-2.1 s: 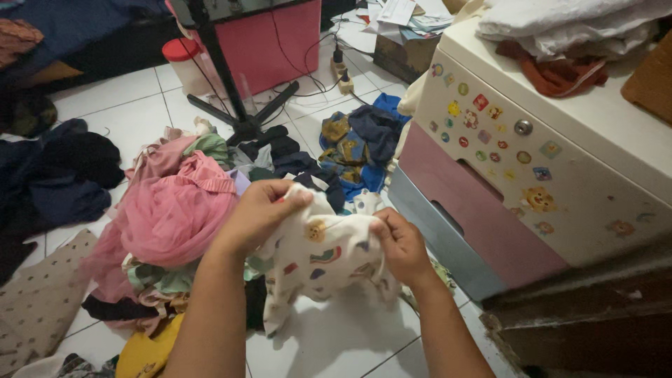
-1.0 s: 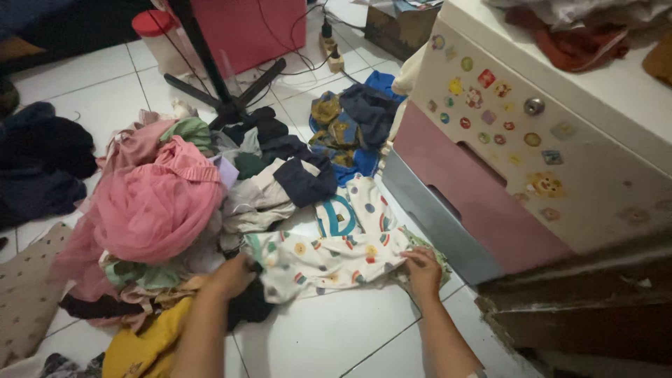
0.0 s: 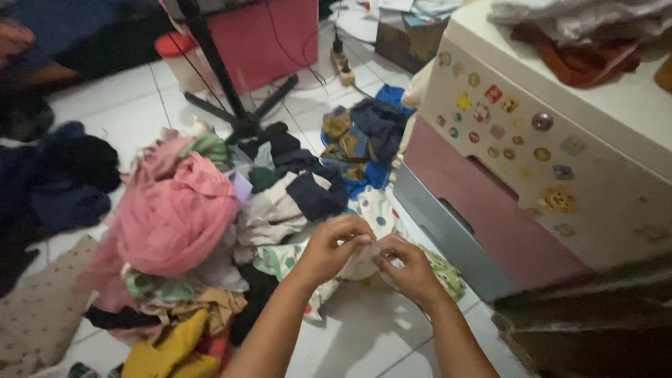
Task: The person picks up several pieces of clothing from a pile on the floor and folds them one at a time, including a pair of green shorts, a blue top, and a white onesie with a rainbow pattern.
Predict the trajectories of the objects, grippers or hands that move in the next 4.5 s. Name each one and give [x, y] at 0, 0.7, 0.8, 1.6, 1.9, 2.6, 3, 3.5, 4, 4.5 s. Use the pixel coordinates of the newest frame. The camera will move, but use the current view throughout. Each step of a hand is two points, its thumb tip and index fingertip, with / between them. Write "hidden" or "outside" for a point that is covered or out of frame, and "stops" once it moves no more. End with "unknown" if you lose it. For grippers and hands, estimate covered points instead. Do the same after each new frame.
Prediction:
white rainbow-print top with green trim: [326, 268] [302, 235] [295, 237] [274, 260] [279, 255] [249, 259] [228, 265] [227, 262] [278, 278] [263, 214]
left hand: [367, 241]/[367, 239] [183, 174]/[192, 177] [155, 183]/[167, 187] [213, 190]/[229, 193] [199, 194]/[216, 199] [149, 197]/[167, 204] outside outside [13, 226]/[23, 223] [27, 203]/[59, 213]
right hand: [374, 263]/[372, 258] [422, 233]/[419, 226] [438, 221]/[434, 213] [307, 322]/[299, 287] [318, 322]/[325, 306] [300, 315]/[295, 287] [372, 234]/[363, 221] [421, 214]/[416, 221] [480, 181]/[475, 192] [450, 136]/[453, 131]

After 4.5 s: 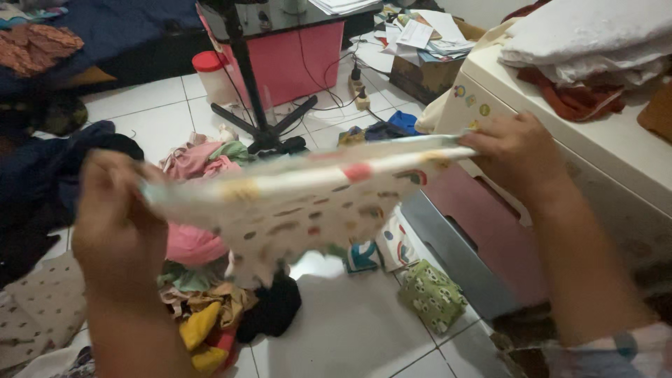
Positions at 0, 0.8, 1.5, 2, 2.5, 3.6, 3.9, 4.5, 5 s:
white rainbow-print top with green trim: [304, 210] [351, 281] [343, 283] [342, 278] [349, 255] [358, 267] [356, 265] [353, 266] [353, 261]
left hand: [132, 183]/[152, 194] [279, 276]/[276, 262] [263, 295]/[261, 288] [256, 297]/[267, 288] [265, 264]/[265, 268] [289, 264]/[287, 266] [286, 267]/[284, 269] [272, 260]/[274, 259] [274, 269]/[268, 254]
right hand: [463, 158]/[466, 154] outside/[382, 370] [387, 355]/[386, 350] [412, 331]/[404, 328] [432, 278]/[435, 277] [419, 304]/[422, 304] [430, 283]/[425, 283] [418, 282]/[418, 284] [415, 287]/[414, 288]

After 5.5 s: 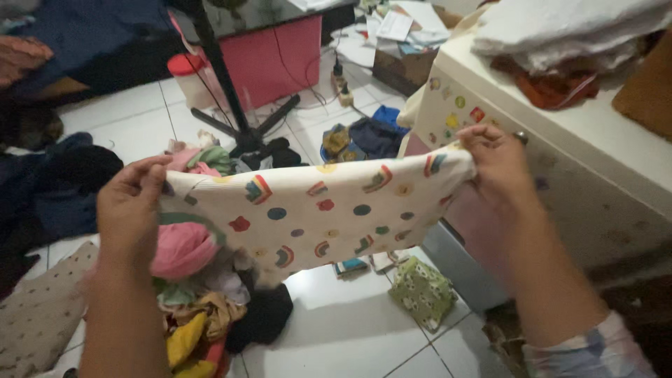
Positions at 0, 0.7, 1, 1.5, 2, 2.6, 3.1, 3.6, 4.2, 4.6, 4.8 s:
white rainbow-print top with green trim: [315, 215] [325, 192] [322, 188] [376, 280] [399, 258] [387, 261] [368, 213] [392, 224] [366, 219] [347, 282] [339, 307]
left hand: [163, 170]/[171, 165] [150, 191]/[151, 183] [133, 169]/[122, 165] [235, 153]/[241, 146] [387, 155]/[391, 144] [394, 183]/[343, 96] [362, 233]/[349, 198] [330, 222]/[327, 214] [270, 212]/[270, 210] [251, 265]/[253, 261] [271, 251]/[279, 250]
right hand: [471, 135]/[470, 135] [517, 114]/[520, 90] [518, 97]/[518, 86] [523, 104]/[514, 115] [396, 160]/[405, 160] [392, 175]/[399, 163] [386, 159]/[400, 146] [408, 156]/[424, 150] [432, 198]/[429, 171] [427, 236]/[423, 231] [385, 236]/[384, 232]

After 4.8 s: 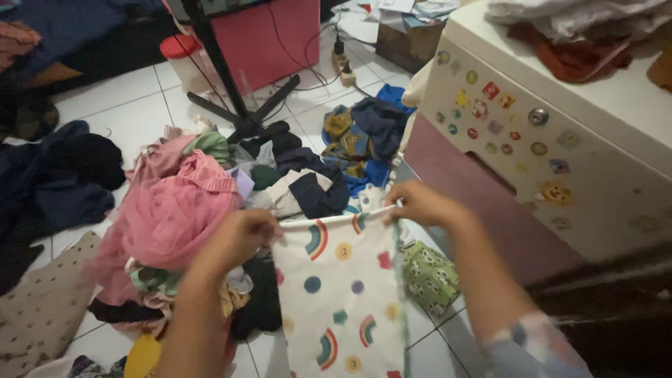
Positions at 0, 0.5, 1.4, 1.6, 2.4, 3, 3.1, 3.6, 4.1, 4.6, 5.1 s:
white rainbow-print top with green trim: [341, 294] [331, 274] [333, 317] [336, 319] [339, 313] [320, 274] [306, 258] [308, 286] [315, 299] [310, 298] [306, 294]
black garment: [258, 299] [258, 299] [258, 299] [258, 299] [258, 299] [258, 299] [258, 299] [258, 299] [258, 299] [219, 283] [230, 293]
left hand: [270, 238]/[278, 237] [282, 247]/[287, 243] [283, 350]/[285, 343] [318, 327]/[312, 310] [316, 303]/[299, 297] [305, 284]/[301, 279] [302, 286]/[302, 279] [336, 336]/[333, 329] [287, 296]/[280, 286] [254, 283]/[251, 285] [295, 296]/[283, 291]
right hand: [389, 220]/[388, 215] [374, 236]/[373, 229] outside/[363, 373] [342, 328]/[336, 306] [332, 300]/[344, 263] [332, 277]/[327, 266] [324, 260]/[324, 253] [339, 301]/[332, 292] [345, 320]/[351, 311] [328, 326]/[334, 295] [321, 323]/[308, 294]

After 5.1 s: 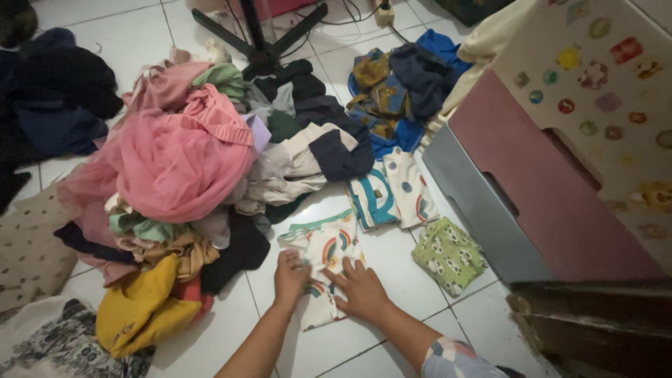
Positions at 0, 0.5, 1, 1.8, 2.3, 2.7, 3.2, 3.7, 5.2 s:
white rainbow-print top with green trim: [323, 268] [326, 269] [327, 271] [324, 269] [322, 270] [320, 268] [322, 274] [307, 287] [315, 260]
folded white shorts with dots and rainbows: [410, 188] [410, 188] [410, 188] [410, 188] [410, 188] [408, 190] [413, 193] [349, 251] [327, 297]
left hand: [309, 267]/[296, 260] [333, 293]/[330, 279] [341, 305]/[335, 279] [339, 321]/[342, 279] [339, 320]/[339, 280] [339, 321]/[334, 277] [342, 315]/[333, 279] [321, 246]/[346, 247] [311, 316]/[319, 340]
right hand: [337, 300]/[325, 268] [331, 265]/[332, 266] [322, 237]/[316, 236] [314, 213]/[309, 215] [324, 237]/[323, 227] [414, 197]/[434, 185] [416, 198]/[420, 195] [365, 254]/[358, 237] [349, 287]/[350, 263]

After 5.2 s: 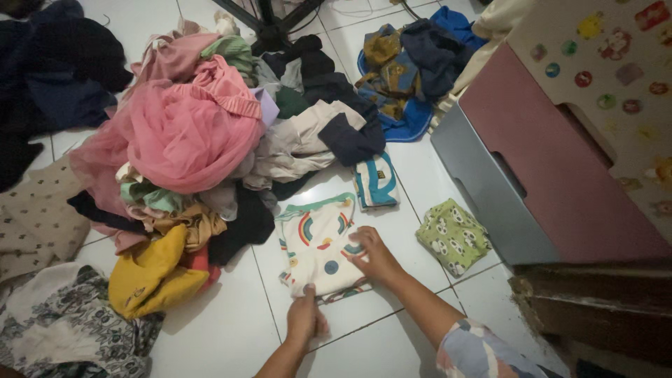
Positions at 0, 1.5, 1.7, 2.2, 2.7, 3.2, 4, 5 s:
white rainbow-print top with green trim: [318, 231] [326, 244] [328, 244] [341, 258] [426, 163] [371, 158] [375, 161] [369, 157]
folded white shorts with dots and rainbows: [329, 269] [330, 269] [330, 270] [340, 283] [414, 181] hidden hidden hidden
left hand: [313, 285]/[320, 308] [313, 248]/[307, 228] [332, 261]/[319, 234] [338, 273]/[333, 254] [366, 187]/[360, 171] [334, 109]/[308, 101] [361, 153]/[348, 151] [348, 158]/[336, 148]
right hand: [351, 258]/[352, 236] [338, 249]/[342, 224] [334, 257]/[334, 228] [355, 278]/[348, 260] [421, 180]/[434, 165] [365, 188]/[362, 161] [405, 162]/[409, 151] [379, 168]/[385, 143]

